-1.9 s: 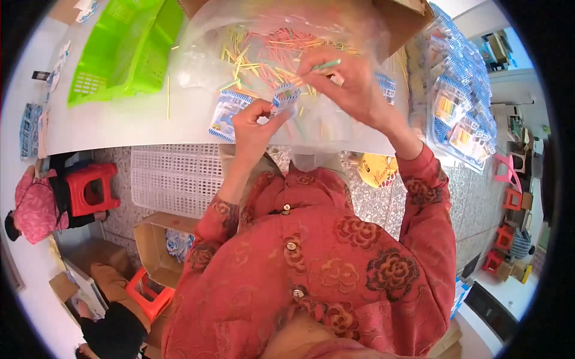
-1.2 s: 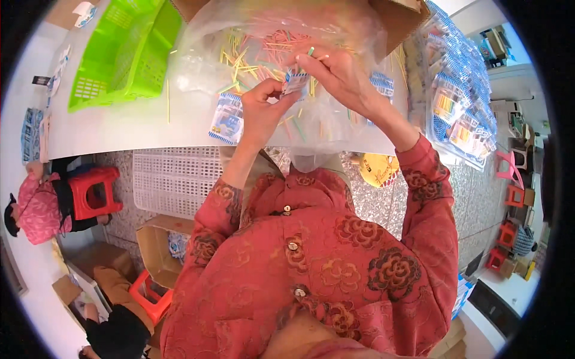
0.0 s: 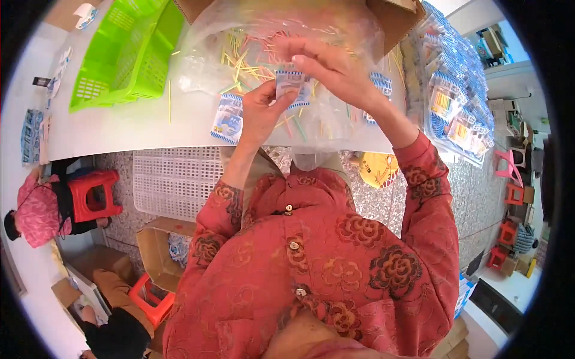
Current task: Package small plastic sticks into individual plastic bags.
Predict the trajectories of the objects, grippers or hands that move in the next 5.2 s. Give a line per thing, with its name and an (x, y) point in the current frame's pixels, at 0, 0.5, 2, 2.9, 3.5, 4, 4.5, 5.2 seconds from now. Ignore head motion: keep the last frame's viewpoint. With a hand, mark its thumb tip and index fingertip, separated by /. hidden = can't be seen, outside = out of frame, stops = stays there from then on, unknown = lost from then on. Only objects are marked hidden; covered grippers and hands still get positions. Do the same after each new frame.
small blue-and-white plastic bag: (292, 88) (286, 83) (380, 106) (373, 120) stops
small blue-and-white plastic bag: (229, 118) (229, 118) (234, 117) (238, 111) (283, 125) (277, 123) (288, 131) (287, 135)
bunch of colored plastic sticks: (291, 91) (285, 90) (379, 110) (377, 117) (375, 123) stops
left hand: (293, 95)/(292, 86) (272, 79)/(287, 82) (223, 113)/(210, 106) (226, 108)/(226, 113) (276, 136)/(270, 134) (277, 133)/(270, 135) (285, 138)/(273, 141) (281, 143)/(279, 140)
right hand: (297, 63)/(279, 50) (303, 63)/(294, 57) (383, 104)/(391, 91) (331, 101)/(331, 82) (287, 124)/(287, 114) (306, 123)/(303, 98) (304, 135)/(302, 122) (293, 141)/(291, 135)

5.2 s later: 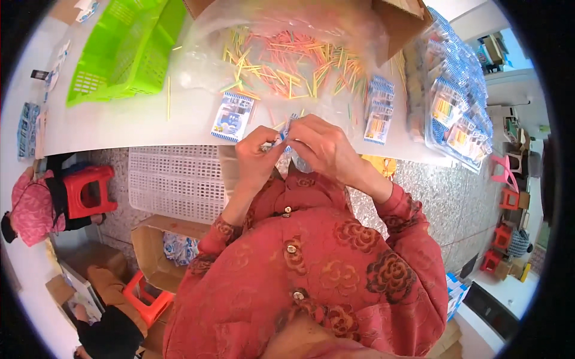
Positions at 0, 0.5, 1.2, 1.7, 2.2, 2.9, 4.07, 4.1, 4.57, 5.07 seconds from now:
small blue-and-white plastic bag: (288, 136) (264, 130) (265, 132) (267, 133) (266, 134) (265, 133) (264, 131) (264, 131) (273, 129) (284, 113)
left hand: (281, 143)/(279, 140) (264, 139)/(257, 141) (265, 140)/(258, 145) (266, 142)/(260, 145) (267, 141)/(261, 144) (265, 142)/(260, 144) (264, 140)/(259, 143) (264, 140)/(259, 143) (271, 138)/(264, 141) (279, 123)/(270, 123)
right hand: (295, 142)/(293, 136) (322, 65)/(317, 60) (329, 73)/(318, 64) (325, 76)/(320, 72) (324, 76)/(318, 72) (289, 76)/(294, 71) (287, 76)/(288, 71) (288, 76)/(290, 71) (306, 85)/(306, 80) (311, 80)/(312, 77)

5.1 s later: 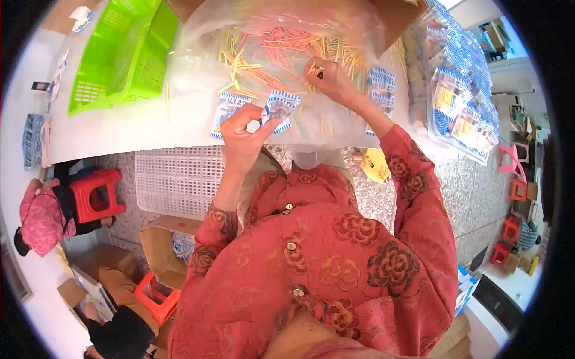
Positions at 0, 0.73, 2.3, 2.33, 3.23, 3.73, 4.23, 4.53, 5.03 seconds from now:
small blue-and-white plastic bag: (280, 110) hidden (296, 81) (296, 81) (300, 86) (294, 80) (296, 77) (294, 77) (309, 86)
bunch of colored plastic sticks: (315, 72) (325, 67) (308, 59) (308, 59) (306, 73) (297, 69) (295, 85) (292, 85) (307, 93)
right hand: (308, 75)/(308, 72) (318, 65)/(317, 66) (297, 45)/(279, 46) (296, 46)/(279, 45) (295, 59)/(280, 46) (312, 59)/(300, 52) (313, 66)/(309, 63) (314, 68)/(311, 65) (314, 90)/(308, 81)

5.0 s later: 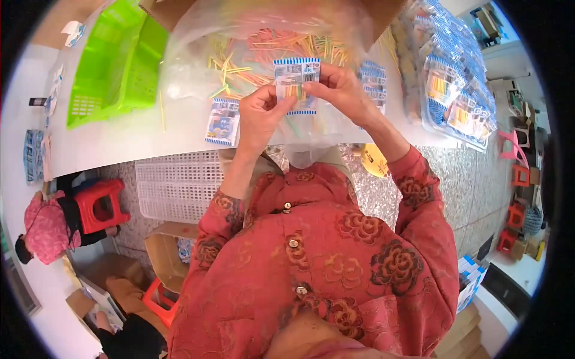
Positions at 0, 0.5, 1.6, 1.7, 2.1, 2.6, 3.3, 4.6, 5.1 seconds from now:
small blue-and-white plastic bag: (297, 85) (293, 99) (251, 122) (250, 123) (250, 122) (264, 109) (266, 107) (265, 110) (264, 94)
bunch of colored plastic sticks: (296, 92) (291, 105) (251, 126) (250, 127) (249, 124) (264, 115) (266, 114) hidden (266, 102)
few pink plastic sticks: hidden hidden hidden hidden hidden (267, 62) (268, 82) (266, 104) (270, 100)
left hand: (291, 96)/(290, 93) (290, 117)/(284, 116) (251, 137)/(244, 140) (250, 137)/(243, 140) (249, 134)/(242, 137) (264, 125)/(259, 129) (269, 123)/(264, 124) (268, 124)/(261, 123) (273, 113)/(269, 110)
right hand: (303, 88)/(297, 80) (301, 105)/(295, 99) (258, 76)/(263, 72) (250, 76)/(261, 71) (247, 75)/(261, 68) (267, 70)/(261, 67) (268, 89)/(266, 88) (271, 99)/(256, 86) (274, 75)/(255, 65)

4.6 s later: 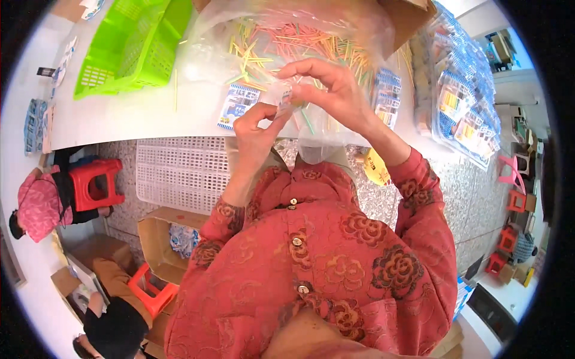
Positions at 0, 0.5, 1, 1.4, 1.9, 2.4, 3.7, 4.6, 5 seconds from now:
small blue-and-white plastic bag: (286, 101) (286, 86) (330, 97) (380, 116) (380, 120) (388, 110) stops
small blue-and-white plastic bag: (238, 106) (238, 106) (238, 106) (238, 109) (232, 110) (241, 108) (241, 108) (265, 108) (257, 108)
small blue-and-white plastic bag: hidden hidden hidden hidden hidden hidden (211, 110) (236, 103) (236, 103)
bunch of colored plastic sticks: hidden (287, 94) (330, 105) (379, 118) (379, 124) hidden (386, 116) stops
few pink plastic sticks: (287, 95) (291, 92) (334, 104) hidden hidden hidden hidden hidden hidden
left hand: (284, 117)/(278, 115) (291, 106)/(287, 102) (279, 103)/(281, 96) (228, 108)/(220, 99) (226, 111)/(214, 105) (225, 108)/(218, 108) (204, 115)/(202, 117) (263, 118)/(259, 117) (261, 118)/(255, 121)
right hand: (295, 90)/(282, 76) (301, 67)/(282, 56) (347, 97)/(346, 100) (388, 117)/(387, 118) (378, 124)/(397, 110) (384, 115)/(398, 100) (255, 106)/(250, 97) (266, 99)/(269, 94) (269, 99)/(265, 79)

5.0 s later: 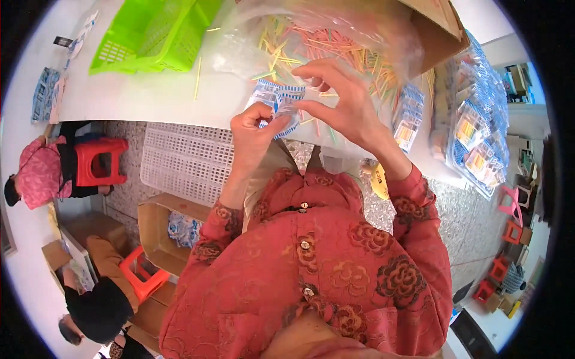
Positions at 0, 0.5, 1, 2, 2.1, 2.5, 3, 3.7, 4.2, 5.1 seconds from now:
small blue-and-white plastic bag: (287, 109) (290, 120) (303, 125) (288, 121) (289, 122) (293, 123) stops
left hand: (286, 119)/(279, 122) (288, 123)/(281, 124) (297, 126)/(294, 123) (288, 127)/(285, 127) (289, 128)/(285, 128) stops
right hand: (301, 103)/(299, 82) (307, 120)/(306, 106) (314, 114)/(311, 106) (355, 59)/(345, 49) (355, 60)/(342, 50) (356, 66)/(339, 60) (359, 66)/(351, 61) (346, 75)/(335, 65) (349, 78)/(337, 67) (352, 75)/(350, 71)

